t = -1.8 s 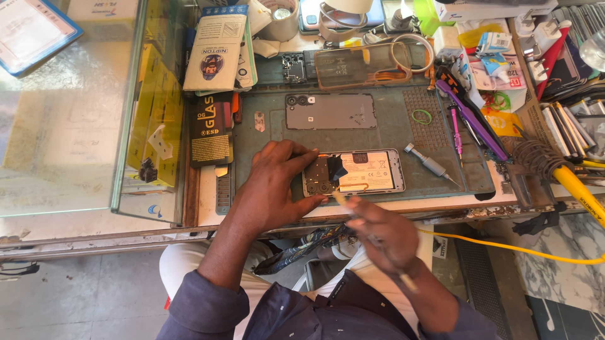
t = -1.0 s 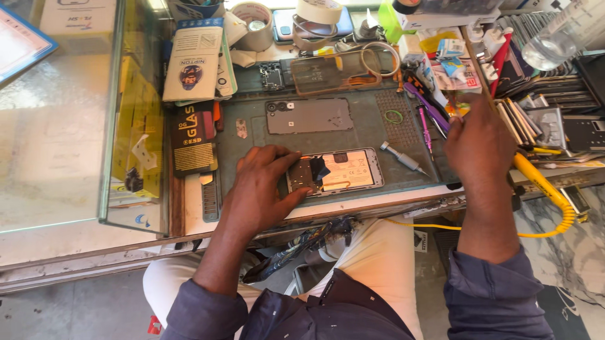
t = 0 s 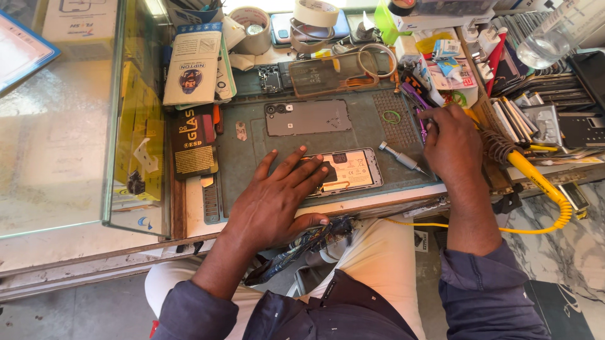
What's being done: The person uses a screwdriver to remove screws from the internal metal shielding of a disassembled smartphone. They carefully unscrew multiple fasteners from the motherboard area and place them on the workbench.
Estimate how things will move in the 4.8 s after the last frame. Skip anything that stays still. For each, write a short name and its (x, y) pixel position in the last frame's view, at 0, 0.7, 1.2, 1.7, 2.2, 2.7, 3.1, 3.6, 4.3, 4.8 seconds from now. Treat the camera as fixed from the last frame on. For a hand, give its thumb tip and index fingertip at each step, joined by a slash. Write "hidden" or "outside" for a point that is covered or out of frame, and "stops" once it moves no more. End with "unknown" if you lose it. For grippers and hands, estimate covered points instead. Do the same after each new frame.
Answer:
small grey precision screwdriver: (403, 159) (417, 126) (393, 129) stops
left hand: (328, 222)/(323, 165) (286, 178)/(273, 135) (312, 197)/(293, 152) (311, 196)/(294, 157) (311, 195)/(295, 157) (313, 196)/(294, 160) (314, 196)/(293, 146) (313, 198)/(290, 140) (314, 201)/(292, 140) (316, 206)/(288, 138)
right hand: (430, 127)/(422, 116) (406, 137)/(417, 127) (383, 137)/(407, 102) (377, 141)/(399, 112) (384, 134)/(393, 97) (387, 132)/(388, 95) (389, 136)/(391, 95) (392, 136)/(385, 98) (400, 137)/(390, 97) (393, 139)/(384, 99)

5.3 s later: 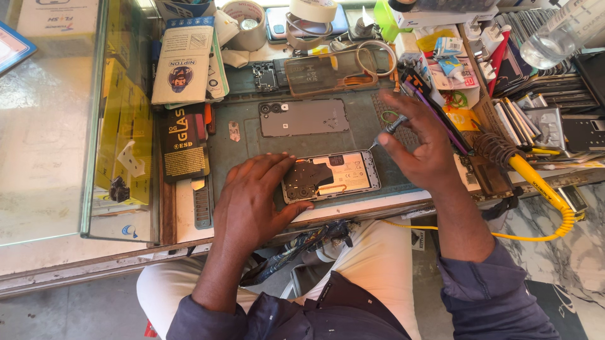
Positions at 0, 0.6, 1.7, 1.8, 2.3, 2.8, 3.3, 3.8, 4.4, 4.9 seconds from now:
small grey precision screwdriver: (389, 130) (387, 129) (386, 134) (387, 134) (385, 136) (383, 138) (375, 137) (374, 136) (378, 139) (382, 137)
right hand: (391, 138)/(388, 101) (381, 139)/(403, 79) (372, 142)/(386, 104) (372, 142)/(388, 103) (370, 143)/(380, 106) (375, 146)/(376, 115) (368, 147)/(361, 110) (365, 144)/(361, 109) (376, 148)/(371, 114) (375, 144)/(381, 104)

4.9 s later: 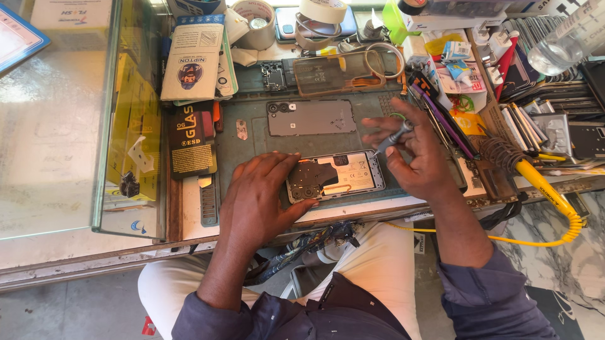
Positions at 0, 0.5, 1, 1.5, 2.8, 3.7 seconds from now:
small grey precision screwdriver: (391, 139) (392, 137) (403, 134) (401, 133) (397, 136) (397, 138)
right hand: (383, 146)/(391, 106) (382, 148)/(394, 102) (397, 141)/(415, 97) (395, 140)/(413, 97) (397, 146)/(393, 102) (400, 144)/(392, 111)

